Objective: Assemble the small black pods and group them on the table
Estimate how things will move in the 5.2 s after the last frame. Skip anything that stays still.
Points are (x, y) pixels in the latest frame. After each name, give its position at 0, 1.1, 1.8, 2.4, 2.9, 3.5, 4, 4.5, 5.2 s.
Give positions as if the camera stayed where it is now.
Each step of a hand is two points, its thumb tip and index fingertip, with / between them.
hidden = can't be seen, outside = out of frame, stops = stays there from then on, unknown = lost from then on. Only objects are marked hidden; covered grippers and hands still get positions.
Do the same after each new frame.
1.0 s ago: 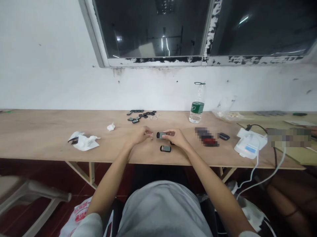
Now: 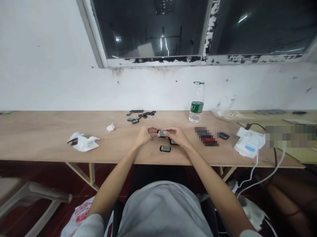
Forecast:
small black pod: (161, 133) (161, 142) (161, 142) (161, 142) (161, 142) (161, 142) (161, 142) (161, 140) (162, 138)
small black pod: (165, 149) (165, 149) (165, 149) (165, 149) (165, 149) (165, 149) (165, 149) (162, 146) (163, 142)
left hand: (160, 136)/(160, 130) (152, 140)/(152, 137) (152, 140)/(152, 138) (158, 134)/(158, 132) (160, 132)/(161, 131) (161, 136)/(162, 133) (156, 138)/(157, 139) (163, 141)/(164, 138) (162, 144)/(164, 138)
right hand: (164, 132)/(163, 131) (166, 137)/(161, 136) (168, 139)/(164, 135) (165, 133)/(162, 130) (163, 131)/(163, 129) (163, 132)/(164, 130) (162, 140)/(160, 142) (166, 147)/(163, 147) (176, 142)/(173, 141)

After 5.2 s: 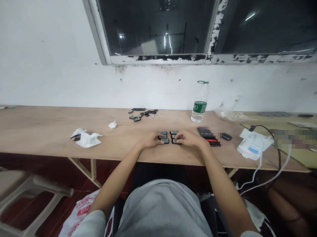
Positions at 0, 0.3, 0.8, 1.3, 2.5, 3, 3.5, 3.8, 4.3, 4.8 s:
small black pod: (174, 132) (174, 133) (173, 132) (173, 132) (182, 133) (180, 129) (169, 130) (168, 130) (168, 131) (182, 132)
left hand: (164, 143)/(166, 137) (164, 143)/(166, 137) (164, 142)/(167, 137) (154, 133)/(153, 137) (155, 136)/(153, 139) (155, 132)/(154, 135) (162, 133)/(167, 130) (159, 131)/(166, 128) (163, 133)/(166, 129) unknown
right hand: (177, 141)/(174, 140) (177, 141)/(174, 140) (175, 142)/(173, 140) (183, 137)/(183, 139) (184, 134)/(185, 135) (181, 131)/(179, 129) (168, 132)/(166, 129) (167, 131)/(166, 128) (168, 131)/(167, 129) (184, 130)/(183, 129)

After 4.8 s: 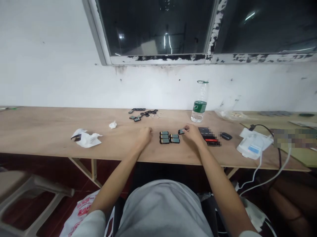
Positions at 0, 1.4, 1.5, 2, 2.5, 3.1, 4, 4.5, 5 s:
small black pod: (182, 132) (174, 131) stops
small black pod: (174, 136) (178, 135) (178, 135) (172, 133) (168, 135) (167, 134) (169, 134) (179, 134) (180, 135)
right hand: (184, 130)/(183, 129) (180, 136)/(180, 136) (180, 136)/(180, 135) (173, 134)/(173, 133) (168, 134)/(166, 133) (167, 133)/(166, 133) (171, 134)/(170, 132) (180, 133)/(179, 132) (182, 133)/(181, 133)

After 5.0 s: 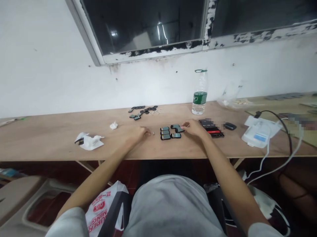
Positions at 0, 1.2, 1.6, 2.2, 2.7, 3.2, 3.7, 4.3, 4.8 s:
small black pod: (176, 136) (177, 139) (171, 129) (172, 126) (170, 125) (170, 126) (177, 133) hidden hidden
left hand: (148, 133)/(150, 135) (152, 133)/(151, 136) (164, 130)/(167, 130) (163, 130)/(171, 127) (162, 128)/(169, 125) (164, 128)/(167, 125) (149, 124)/(150, 126) (151, 135)/(151, 129) (153, 132)/(153, 131)
right hand: (182, 128)/(182, 128) (178, 140)/(177, 138) (170, 129)/(169, 131) (170, 126)/(169, 126) (168, 124)/(168, 124) (168, 125)/(168, 125) (178, 132)/(180, 131) (170, 135)/(170, 136) (168, 140)/(168, 141)

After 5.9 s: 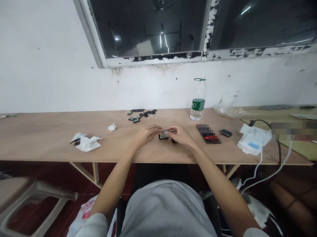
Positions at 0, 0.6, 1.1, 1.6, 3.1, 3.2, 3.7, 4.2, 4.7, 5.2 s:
small black pod: (163, 138) (163, 138) (163, 138) (163, 138) (163, 137) (164, 137) (165, 137) (166, 137) (166, 131) (165, 132)
small black pod: (165, 133) (165, 132) (164, 133) (164, 133) (165, 144) stops
left hand: (157, 133)/(163, 133) (155, 132)/(164, 130) (158, 131)/(162, 131) (160, 132)/(164, 131) (148, 137)/(148, 133) (148, 137)/(148, 134) (169, 150)/(168, 148) (162, 140)/(164, 141) (159, 132)/(164, 131) (156, 133)/(165, 132)
right hand: (164, 133)/(163, 133) (164, 131)/(164, 131) (163, 133)/(163, 133) (163, 132)/(163, 132) (169, 138)/(166, 139) (169, 138)/(167, 139) (168, 138)/(165, 139) (167, 139)/(164, 137) (166, 132)/(164, 131) (165, 133)/(163, 131)

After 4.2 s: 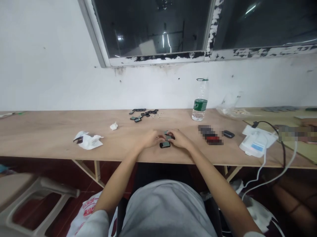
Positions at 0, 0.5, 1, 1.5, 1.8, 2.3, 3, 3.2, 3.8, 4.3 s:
small black pod: (168, 137) (167, 131) (167, 132) (168, 132) (168, 132) (166, 133) (165, 139) stops
left hand: (164, 140)/(166, 141) (160, 131)/(166, 131) (158, 133)/(166, 132) (159, 132)/(167, 131) (162, 133)/(167, 132) (161, 132)/(165, 131) (146, 137)/(146, 138) (146, 139)/(147, 137) (144, 135)/(147, 132) (156, 131)/(159, 131)
right hand: (169, 139)/(166, 137) (167, 132)/(165, 131) (167, 132)/(165, 131) (167, 132)/(165, 132) (167, 133)/(165, 132) (166, 134)/(166, 131) (167, 137)/(165, 136) (166, 136)/(164, 135) (164, 135)/(166, 135) (162, 130)/(163, 129)

